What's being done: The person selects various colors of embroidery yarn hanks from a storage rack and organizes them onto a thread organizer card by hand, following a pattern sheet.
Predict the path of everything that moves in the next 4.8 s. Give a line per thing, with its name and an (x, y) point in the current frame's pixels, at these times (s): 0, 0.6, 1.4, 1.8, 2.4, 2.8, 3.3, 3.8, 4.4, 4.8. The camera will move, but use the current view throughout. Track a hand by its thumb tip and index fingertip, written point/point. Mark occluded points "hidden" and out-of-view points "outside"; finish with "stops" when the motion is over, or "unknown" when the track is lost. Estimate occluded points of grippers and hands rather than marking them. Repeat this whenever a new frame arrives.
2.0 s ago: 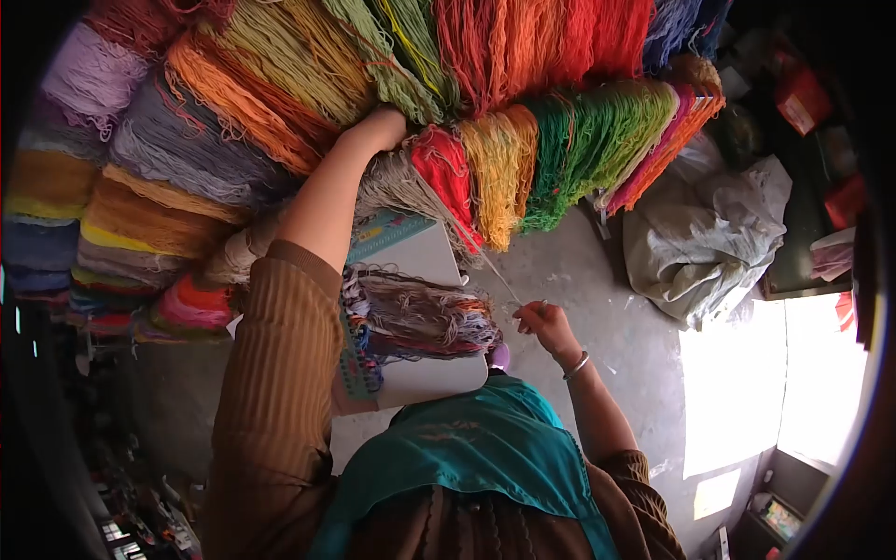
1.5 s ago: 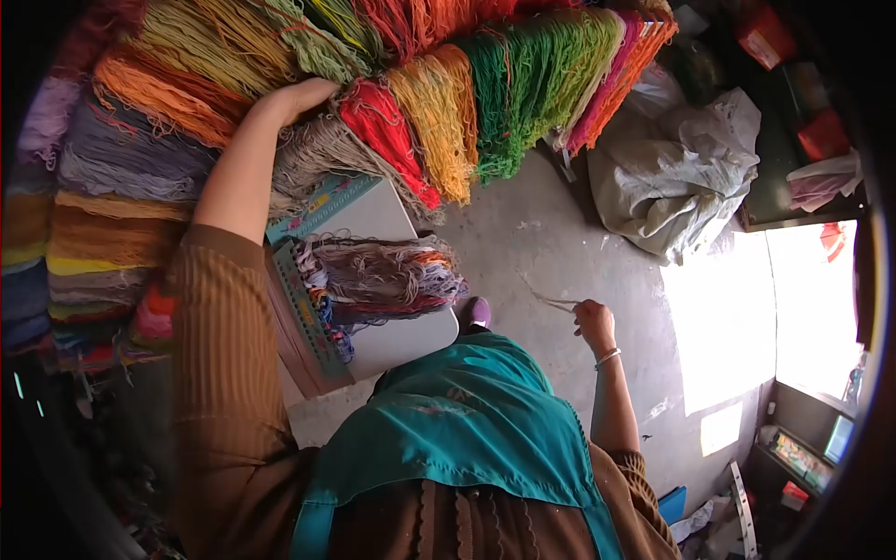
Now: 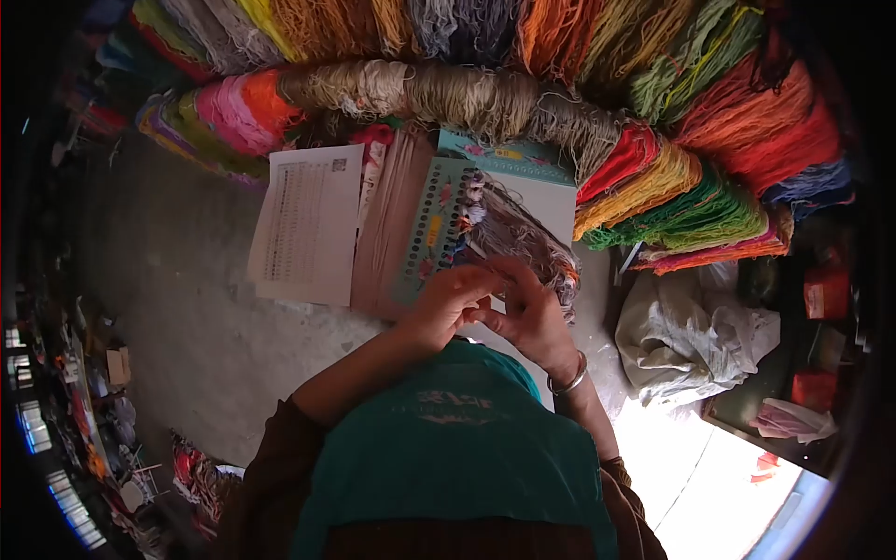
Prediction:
beige yarn strand: (493, 295) (445, 275) (439, 194) (424, 205) (413, 211) (399, 218) (410, 222) (415, 211) (311, 265) (325, 237)
teal thread organizer card with threads: (435, 228) (435, 228) (442, 272) (449, 276) (456, 278) stops
left hand: (494, 287)/(497, 291) (435, 266)/(438, 273) (430, 233)/(427, 206) (409, 219)/(417, 208) (408, 217)/(410, 219) (382, 217)/(389, 218) (399, 223)/(401, 241) (413, 219)/(410, 219) (219, 291)/(224, 298) (361, 250)/(353, 242)
right hand: (481, 316)/(496, 262) (445, 279)/(444, 269) (445, 198)/(443, 194) (423, 208)/(423, 205) (421, 208)/(424, 202) (414, 217)/(420, 210) (406, 214)/(419, 210) (409, 207)/(416, 210) (412, 220)/(414, 210) (412, 219)/(407, 208)

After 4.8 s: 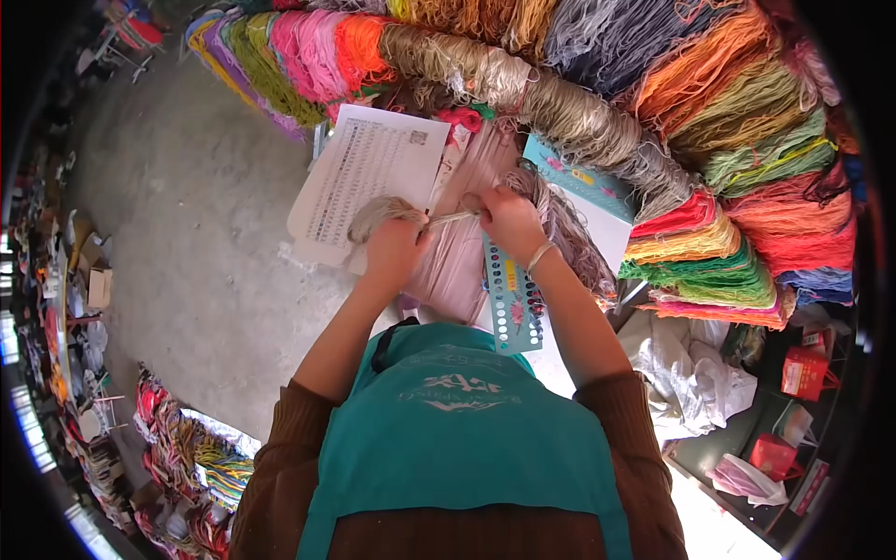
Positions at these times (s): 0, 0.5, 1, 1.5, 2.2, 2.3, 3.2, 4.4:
beige yarn strand: (389, 209) (411, 205) (473, 194) (456, 203) (394, 146) (393, 129) (399, 147) (399, 147)
teal thread organizer card with threads: (511, 283) (512, 277) (513, 277) (514, 276) (509, 274) (508, 266) (505, 265) hidden
left hand: (429, 233)/(420, 222) (445, 224)/(429, 221) (479, 210)/(468, 205) (458, 214)/(443, 212) (290, 111)/(277, 114) (286, 94)/(278, 92) (308, 158)/(315, 136) (309, 217)/(294, 186)
right hand: (488, 216)/(485, 203) (502, 209)/(502, 206) (496, 213)/(497, 207) (506, 211)/(507, 205) (496, 200)/(506, 183) (505, 189)/(519, 172) (494, 216)/(500, 193) unknown

